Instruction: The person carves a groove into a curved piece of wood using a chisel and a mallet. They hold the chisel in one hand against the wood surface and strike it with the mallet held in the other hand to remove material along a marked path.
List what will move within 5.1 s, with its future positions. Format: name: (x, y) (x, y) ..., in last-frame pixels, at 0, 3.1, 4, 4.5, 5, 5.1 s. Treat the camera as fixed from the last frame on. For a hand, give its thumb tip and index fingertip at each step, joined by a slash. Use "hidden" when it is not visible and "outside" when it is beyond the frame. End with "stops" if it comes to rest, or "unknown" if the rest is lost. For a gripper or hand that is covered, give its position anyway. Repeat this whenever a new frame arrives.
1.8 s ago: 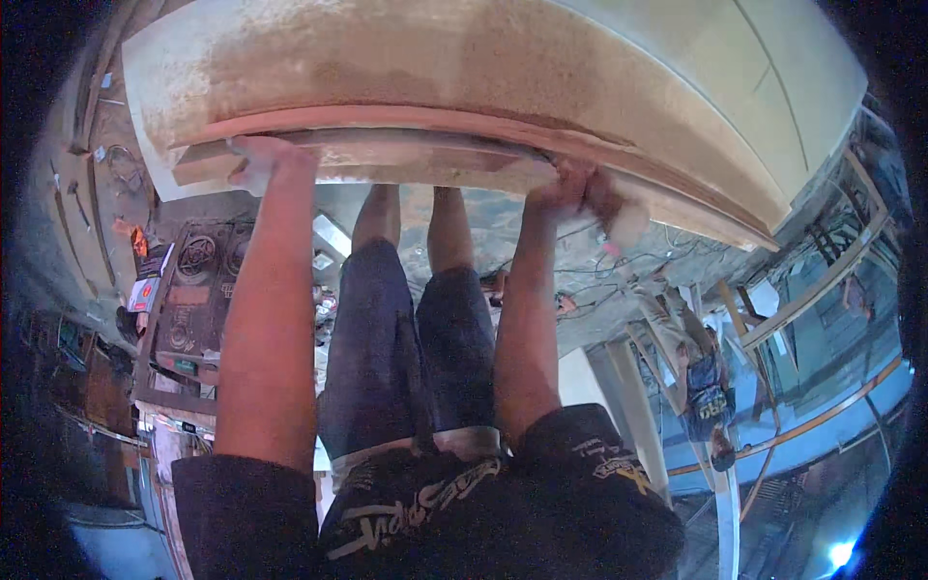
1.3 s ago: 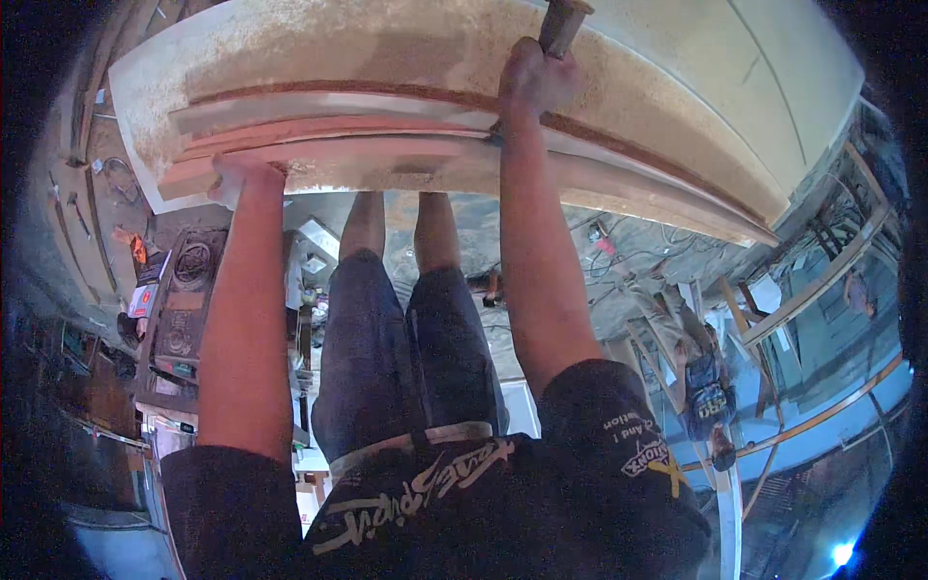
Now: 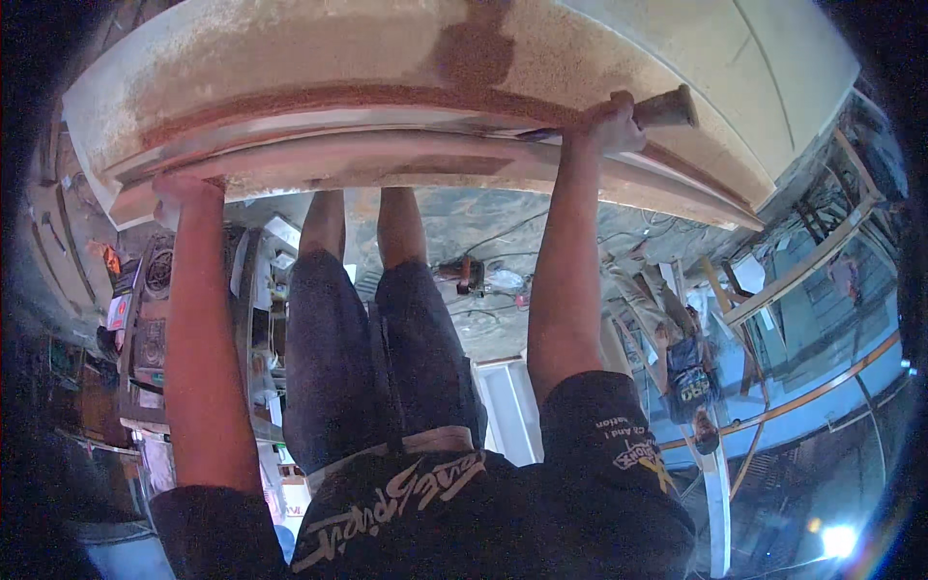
chisel with wooden handle: (609, 122) (676, 138) (683, 231) (694, 236) (677, 225) (680, 212)
right hand: (623, 87)/(617, 100) (676, 120)/(677, 124) (708, 238)/(711, 241) (727, 241)/(724, 253) (705, 220)/(707, 227) (717, 218)/(720, 223)

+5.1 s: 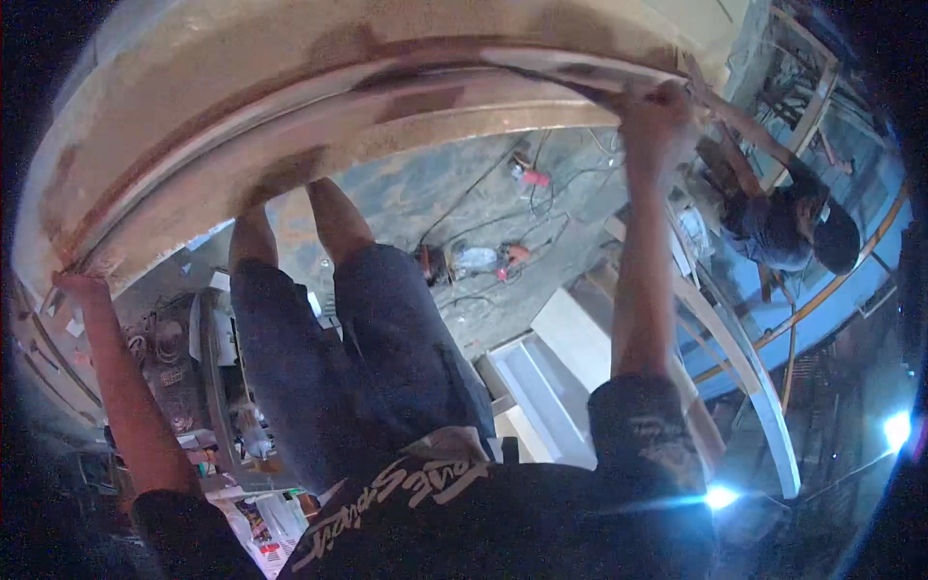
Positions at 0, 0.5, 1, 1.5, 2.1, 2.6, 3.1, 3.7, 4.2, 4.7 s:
chisel with wooden handle: (602, 99) (671, 92) (616, 91) (598, 110) (652, 111) (607, 119) (598, 117) (550, 116) (540, 128) (610, 120)
right hand: (653, 88)/(663, 95) (711, 87)/(721, 96) (673, 79)/(684, 93) (657, 96)/(668, 117) (710, 103)/(717, 120) (651, 113)/(660, 132) (627, 96)/(642, 113) (593, 113)/(598, 127) (580, 134)/(580, 156) (660, 100)/(672, 114)

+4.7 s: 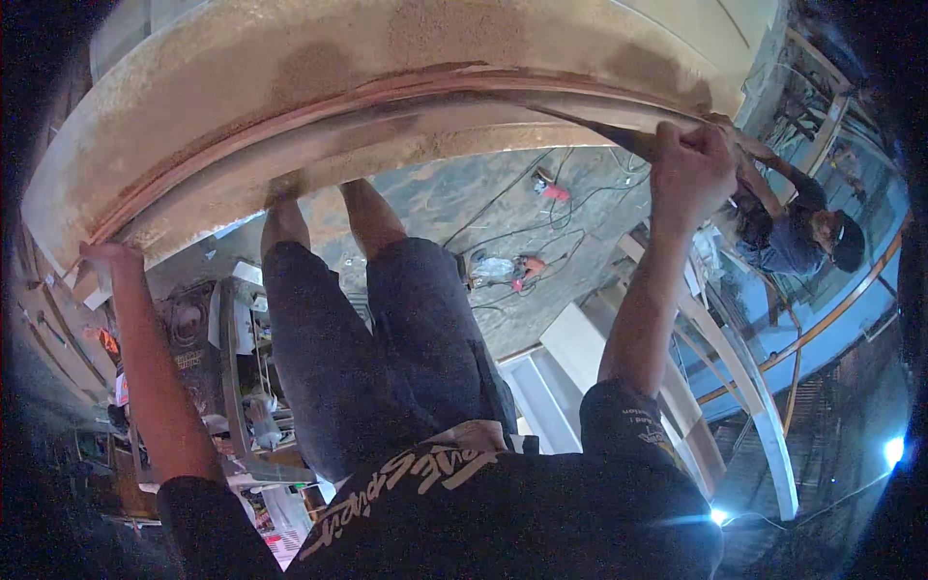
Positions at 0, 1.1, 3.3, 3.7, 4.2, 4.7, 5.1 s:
chisel with wooden handle: (632, 141) (542, 109) (453, 88) (445, 121) (481, 120) (500, 123) (496, 115)
long curved wooden piece: (413, 109) (407, 106) (342, 120) (338, 127) (334, 127) (355, 122) (372, 115)
thin wooden offcut strip: hidden hidden hidden hidden hidden (375, 84) (403, 53)
left hand: (81, 236)/(97, 216) (81, 237)/(93, 208) (80, 235)/(98, 200) (86, 222)/(109, 185) (80, 232)/(97, 193) (75, 234)/(91, 212) (77, 242)/(93, 241)
right hand: (676, 124)/(686, 137) (583, 96)/(588, 111) (471, 86)/(482, 108) (453, 104)/(477, 125) (514, 114)/(525, 123) (532, 119)/(527, 118) (514, 130)/(509, 131)

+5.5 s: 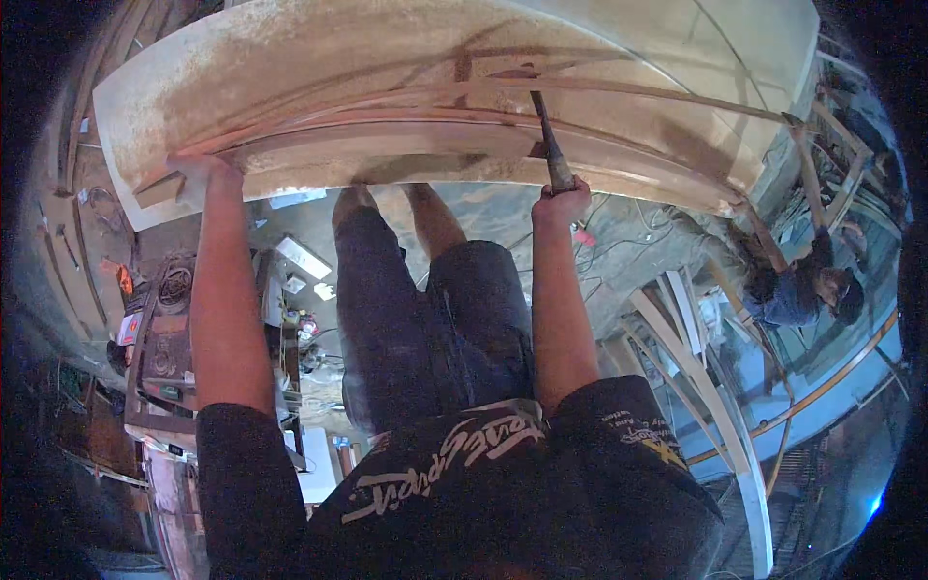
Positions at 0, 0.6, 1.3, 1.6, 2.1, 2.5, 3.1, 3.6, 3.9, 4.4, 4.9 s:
chisel with wooden handle: (552, 148) (560, 155) (563, 161) (595, 189) (364, 145) (337, 151) (276, 149) (253, 72) (264, 60) (155, 151) (202, 81)
long curved wooden piece: (464, 136) (443, 133) (411, 135) (393, 133) (371, 139) (343, 149) (346, 138) (310, 143) (303, 140) (302, 160) (282, 146)
thin wooden offcut strip: (493, 83) (488, 93) (447, 65) (435, 90) (426, 104) (421, 104) (420, 86) (405, 56) (414, 56) (466, 76) (373, 75)
left hand: (168, 137)/(172, 157) (169, 159)/(173, 192) (179, 145)/(200, 180) (172, 150)/(187, 182) (173, 158)/(184, 182) (173, 173)/(181, 194) (195, 177)/(206, 175) (185, 185)/(199, 180) (185, 189)/(200, 188) (179, 189)/(203, 178) (192, 178)/(207, 186)
right hand: (577, 173)/(574, 173) (566, 168)/(555, 167) (575, 195)/(559, 196) (619, 211)/(619, 235) (412, 137)/(430, 158) (372, 139)/(391, 157) (282, 137)/(304, 146) (235, 19)/(257, 8) (232, 30)/(258, 13) (139, 161)/(156, 131) (210, 30)/(222, 25)

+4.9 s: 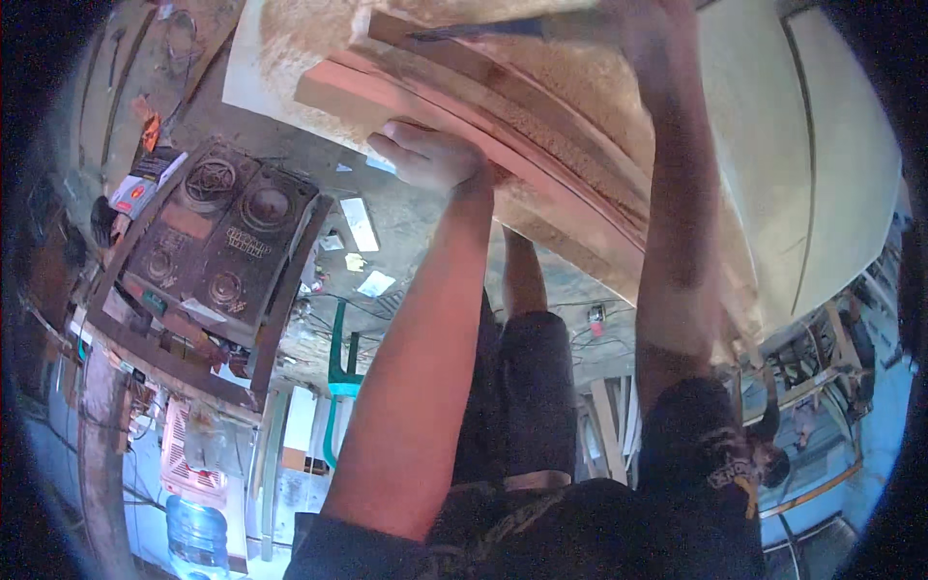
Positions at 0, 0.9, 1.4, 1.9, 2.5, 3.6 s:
chisel with wooden handle: (534, 26) (674, 311) (677, 324) (711, 352) (682, 349) (727, 359)
long curved wooden piece: (536, 171) (582, 212) (589, 231) (566, 245) (551, 240) (603, 242)
thin wooden offcut strip: (558, 104) (647, 132) stops
left hand: (406, 109)/(392, 119) (432, 92)/(377, 117) (423, 69)/(412, 70) (294, 43)/(281, 30) (300, 62)/(294, 50) (407, 60)/(373, 49)
right hand: (615, 4)/(619, 10) (700, 331)/(699, 346) (692, 355)/(697, 357) (723, 381)/(726, 385) (678, 395)/(698, 387) (738, 357)/(738, 365)

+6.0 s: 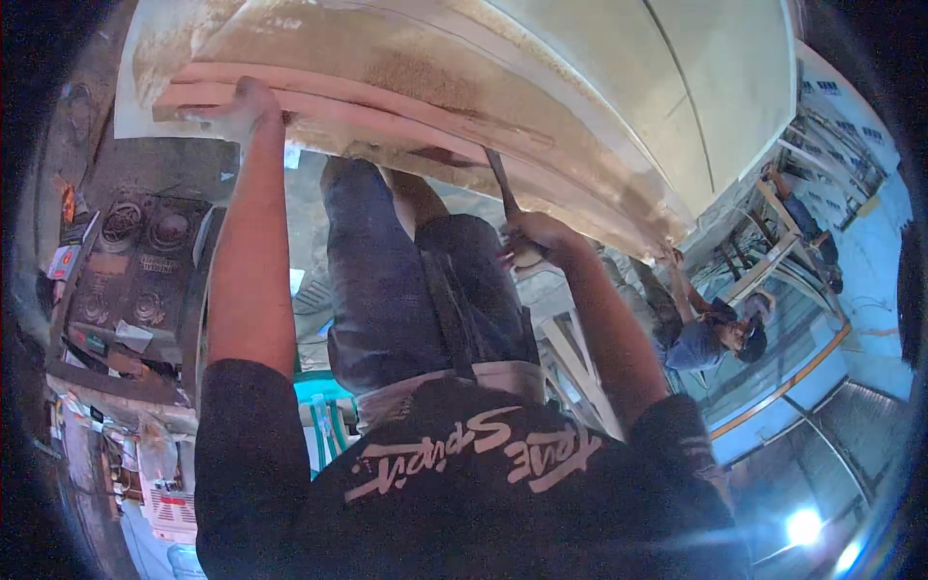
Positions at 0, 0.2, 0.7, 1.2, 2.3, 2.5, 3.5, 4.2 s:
chisel with wooden handle: (510, 206) (498, 196) (491, 185) (496, 183) (486, 175) (459, 160) (407, 192) (445, 148)
long curved wooden piece: (450, 145) (436, 140) (417, 135) (408, 126) (390, 130) (400, 123) (372, 129) (385, 106)
left hand: (222, 84)/(172, 117) (219, 79)/(158, 124) (207, 82)/(137, 125) (210, 76)/(143, 109) (189, 94)/(127, 119) (211, 68)/(160, 115) (192, 109)/(177, 137) (317, 106)/(336, 50)
right hand: (492, 226)/(493, 231) (478, 208)/(486, 216) (484, 207)/(495, 211) (491, 204)/(496, 210) (483, 177)/(494, 196) (464, 157)/(473, 187) (393, 226)/(402, 227) (440, 164)/(443, 173)

